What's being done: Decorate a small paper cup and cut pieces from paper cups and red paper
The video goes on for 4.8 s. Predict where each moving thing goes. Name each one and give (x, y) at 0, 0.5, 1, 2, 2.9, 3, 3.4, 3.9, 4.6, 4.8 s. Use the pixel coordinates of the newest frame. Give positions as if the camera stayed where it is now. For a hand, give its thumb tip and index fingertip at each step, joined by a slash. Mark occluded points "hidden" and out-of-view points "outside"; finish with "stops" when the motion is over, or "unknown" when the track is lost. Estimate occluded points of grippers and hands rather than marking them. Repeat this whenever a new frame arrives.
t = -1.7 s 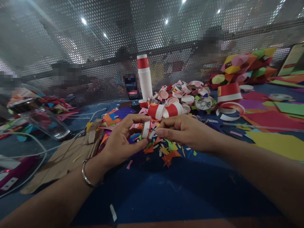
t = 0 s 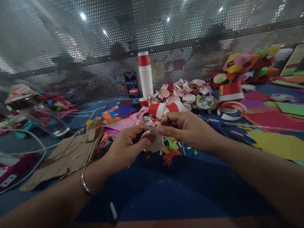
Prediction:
cut paper cup base: (152, 141) (149, 137) (149, 138) (148, 137) (146, 135) (147, 137) (155, 151) (153, 168) (150, 153) (150, 153)
small metal snips: (156, 126) (152, 130) (153, 131) (155, 131) (157, 120) (157, 121) (157, 122) (161, 119) (162, 114) (169, 111)
left hand: (157, 137)/(158, 137) (155, 135)/(155, 138) (156, 138)/(153, 144) (154, 138)/(153, 141) (154, 134)/(149, 128) (155, 135)/(150, 127) (157, 146)/(156, 141) (171, 172)/(177, 167) (143, 124)/(141, 135) (145, 130)/(139, 140)
right hand: (153, 133)/(163, 135) (153, 137)/(160, 138) (154, 139)/(167, 141) (154, 137)/(167, 141) (157, 122)/(165, 130) (157, 123)/(165, 131) (157, 124)/(169, 130) (158, 122)/(170, 128) (162, 120)/(175, 126) (169, 119)/(179, 125)

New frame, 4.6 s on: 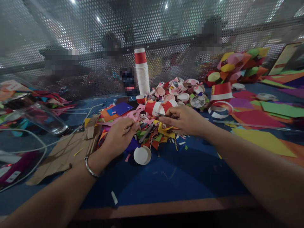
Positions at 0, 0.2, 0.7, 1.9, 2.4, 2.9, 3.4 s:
small metal snips: (157, 117) (163, 112) (165, 129) (176, 142) stops
left hand: (140, 123)/(138, 133) (142, 128)/(136, 138) (144, 147)/(142, 148) (150, 134)/(152, 135) (187, 148)/(185, 138) unknown
right hand: (157, 120)/(169, 125) (163, 119)/(173, 123) (165, 138)/(172, 136) (221, 133)/(225, 126) (226, 128)/(232, 121) (213, 127)/(217, 123) (220, 132)/(224, 126)

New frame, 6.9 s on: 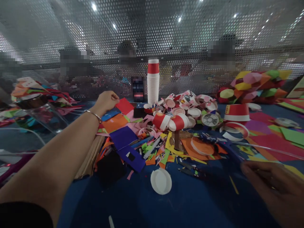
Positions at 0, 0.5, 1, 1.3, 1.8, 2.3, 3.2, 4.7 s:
small metal snips: (192, 171) (192, 171) (192, 171) (192, 171) (192, 171) (193, 180) (202, 180) (204, 180)
red paper sheet: (124, 106) (120, 105) (115, 103) (139, 109) (160, 131) (153, 132) (159, 141) (171, 152)

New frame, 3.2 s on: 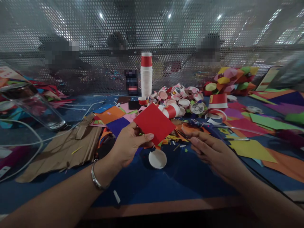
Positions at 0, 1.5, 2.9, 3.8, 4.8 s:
red paper sheet: (154, 125) (165, 131) stops
left hand: (157, 134)/(151, 122) (171, 143)/(167, 132) (173, 144)/(168, 136) (170, 144)/(168, 140) (171, 144)/(169, 139)
right hand: (190, 136)/(187, 139) (191, 138)/(189, 143) (188, 143)/(186, 144) (191, 142)/(190, 150) (190, 142)/(184, 149)

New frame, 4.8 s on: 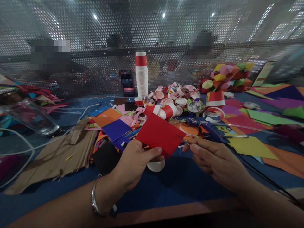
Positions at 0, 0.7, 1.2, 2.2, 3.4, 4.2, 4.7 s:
small metal snips: (188, 143) (182, 140) (174, 134) (174, 133) hidden hidden hidden
red paper sheet: (161, 135) (156, 134) (149, 130) (154, 133) (154, 140) (158, 145) (161, 149)
left hand: (168, 147)/(166, 141) (165, 146)/(162, 149) (159, 142)/(156, 137) (148, 126)/(148, 126) (152, 132)/(150, 134) (155, 133)/(153, 136) (160, 135)/(159, 136)
right hand: (189, 143)/(182, 151) (183, 139)/(182, 150) (174, 133)/(177, 144) (173, 132)/(184, 143) (172, 135)/(177, 144) (172, 138)/(164, 142) (171, 141)/(162, 141)

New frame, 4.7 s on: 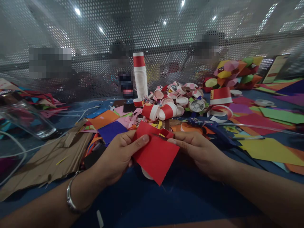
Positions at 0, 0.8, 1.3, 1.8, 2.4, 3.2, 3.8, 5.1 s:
small metal snips: hidden hidden hidden hidden hidden (161, 142) (158, 142) (162, 135)
red paper sheet: (155, 153) (160, 165) (162, 165) (163, 168) (165, 177) (159, 182) (119, 139) (119, 139)
narrow red paper strip: hidden hidden hidden hidden hidden (166, 133) (166, 139) (159, 156)
left hand: (155, 136)/(155, 138) (159, 144)/(161, 145) (160, 144)/(160, 147) (161, 146)/(161, 148) (163, 149)/(163, 157) (163, 156)/(162, 158) (133, 124)/(136, 107) (167, 154)/(162, 160)
right hand: (165, 143)/(157, 144) (164, 143)/(163, 153) (164, 144)/(162, 151) (164, 144)/(161, 152) (163, 145)/(161, 154) (164, 142)/(174, 154) (162, 142)/(169, 154) (164, 138)/(170, 147)

